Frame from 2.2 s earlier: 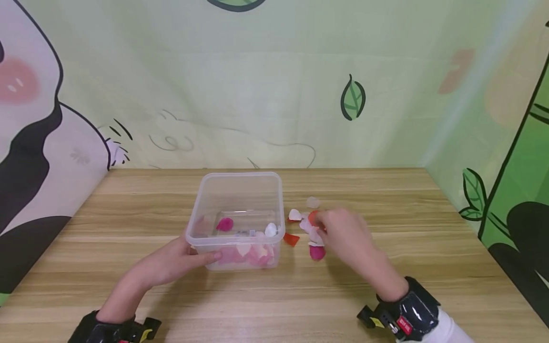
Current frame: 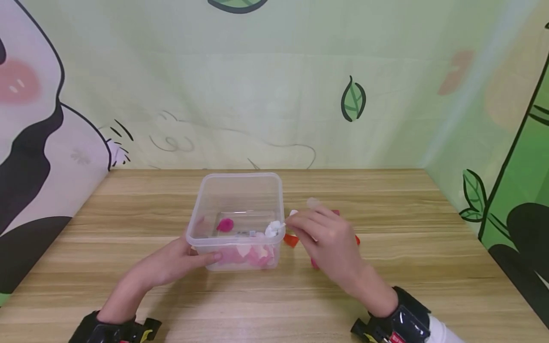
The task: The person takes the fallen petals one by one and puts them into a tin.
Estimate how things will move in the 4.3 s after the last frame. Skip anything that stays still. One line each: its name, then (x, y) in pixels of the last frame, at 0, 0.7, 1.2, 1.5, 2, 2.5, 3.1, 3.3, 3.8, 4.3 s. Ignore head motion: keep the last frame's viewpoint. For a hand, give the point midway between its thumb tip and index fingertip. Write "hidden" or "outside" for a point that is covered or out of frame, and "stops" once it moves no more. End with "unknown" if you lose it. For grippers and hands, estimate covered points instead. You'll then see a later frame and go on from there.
white petal: (275, 227) (271, 249) (271, 249) (271, 249) (271, 249) (271, 249) (271, 249) (271, 249) hidden hidden
magenta petal: (315, 264) (315, 264) (315, 264) (317, 261) (317, 265) (304, 234) (290, 219) (283, 224) (275, 229) (268, 254)
right hand: (284, 222) (288, 224) (310, 246) (312, 252) (312, 253) (302, 231) (290, 218) (283, 222) (276, 225) (289, 217)

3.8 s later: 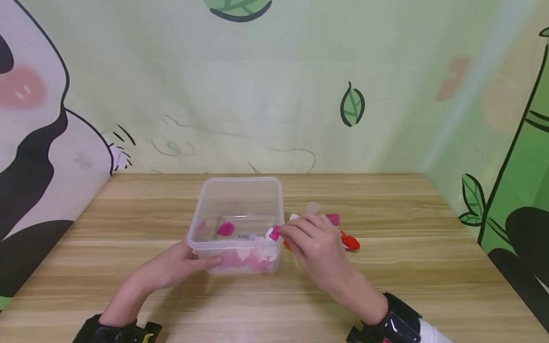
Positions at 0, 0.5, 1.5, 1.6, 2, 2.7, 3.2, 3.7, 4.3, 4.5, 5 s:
magenta petal: (275, 232) (268, 257) (268, 257) (268, 257) (268, 257) (268, 257) (268, 257) hidden hidden hidden hidden
red-orange petal: (287, 246) (287, 246) (297, 247) (302, 253) (307, 259) (293, 221) (275, 228) hidden hidden hidden hidden
right hand: (276, 228) (289, 220) (301, 248) (303, 249) (304, 252) (291, 221) (278, 228) (285, 218) (319, 225) (319, 234) (315, 242)

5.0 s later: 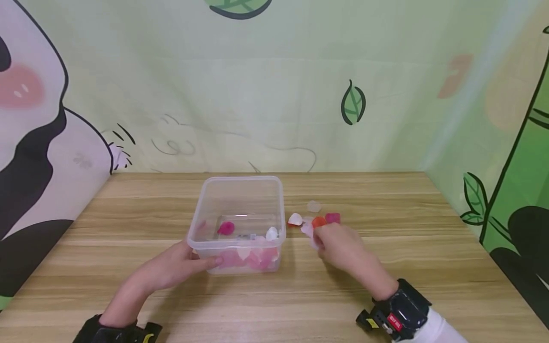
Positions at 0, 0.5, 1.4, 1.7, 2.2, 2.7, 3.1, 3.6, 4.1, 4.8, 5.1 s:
pale pink petal: (315, 243) (316, 245) (302, 212) (287, 219) (234, 259) stops
round orange-red petal: (318, 222) (318, 222) (318, 222) (318, 222) (318, 222) (318, 222) (318, 222) (319, 236) (315, 231) (298, 221) (291, 222)
right hand: (315, 241) (316, 242) (301, 217) (289, 221) (284, 220) (316, 228) (315, 228) (313, 235) (310, 228) (296, 220) (291, 221)

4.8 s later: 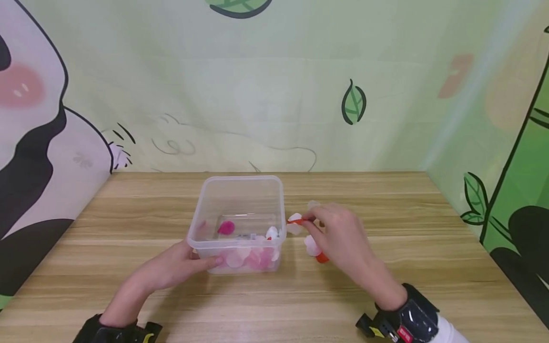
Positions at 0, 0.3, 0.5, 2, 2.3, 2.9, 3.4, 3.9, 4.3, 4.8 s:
round orange-red petal: (298, 221) (291, 222) (286, 223) hidden hidden hidden hidden hidden hidden hidden
red petal: (322, 258) (322, 258) (322, 258) (322, 258) (322, 258) (321, 259) (319, 256) (315, 240) (308, 226) (300, 214)
bright pink petal: hidden hidden hidden hidden hidden hidden hidden hidden (309, 234) (297, 221)
lavender-white petal: (311, 246) (311, 246) (311, 246) (311, 246) (311, 246) (311, 246) (311, 245) (307, 246) (305, 246) (296, 232)
right hand: (296, 219) (291, 220) (287, 221) (311, 239) (319, 248) (320, 248) (322, 246) (313, 236) (307, 226) (300, 219)

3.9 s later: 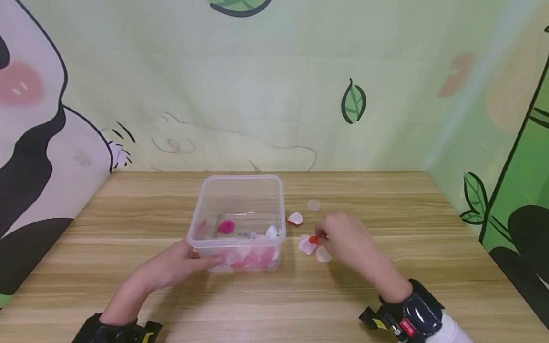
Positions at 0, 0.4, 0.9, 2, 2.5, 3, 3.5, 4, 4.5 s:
red petal: (314, 239) (308, 225) (300, 214) hidden hidden hidden hidden hidden hidden
bright pink petal: hidden (309, 234) (297, 220) (294, 249) (294, 249) (293, 250) (299, 239) (307, 228) (293, 222)
lavender-white petal: (306, 245) (304, 245) (295, 232) (293, 256) (293, 256) (294, 259) (302, 249) (308, 239) (292, 232)
translucent pale pink petal: hidden hidden hidden hidden hidden hidden (296, 245) (306, 242) (286, 253)
right hand: (313, 235) (306, 225) (300, 218) (280, 217) (291, 237) (292, 249) (297, 240) (304, 225) (295, 219)

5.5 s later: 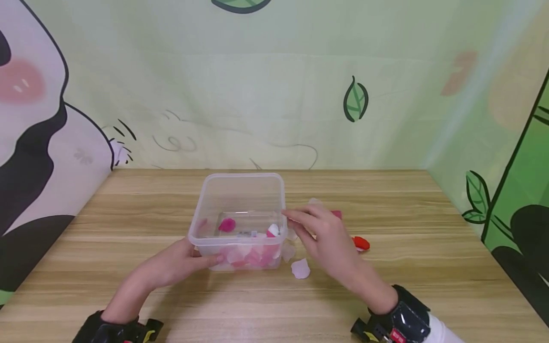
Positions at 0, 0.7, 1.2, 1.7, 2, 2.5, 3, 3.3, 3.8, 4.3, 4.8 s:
lavender-white petal: (300, 269) (299, 269) (308, 277) (309, 281) (302, 266) (298, 216) (282, 218) (275, 235) hidden hidden hidden
translucent pale pink petal: (288, 252) (288, 252) (288, 252) (288, 252) (288, 252) (288, 252) (288, 252) (288, 252) (288, 252) (291, 256) (301, 266)
right hand: (283, 217) (299, 258) (302, 256) (302, 260) (302, 246) (304, 212) (289, 219) (282, 222) (290, 234) (294, 255) (301, 257)

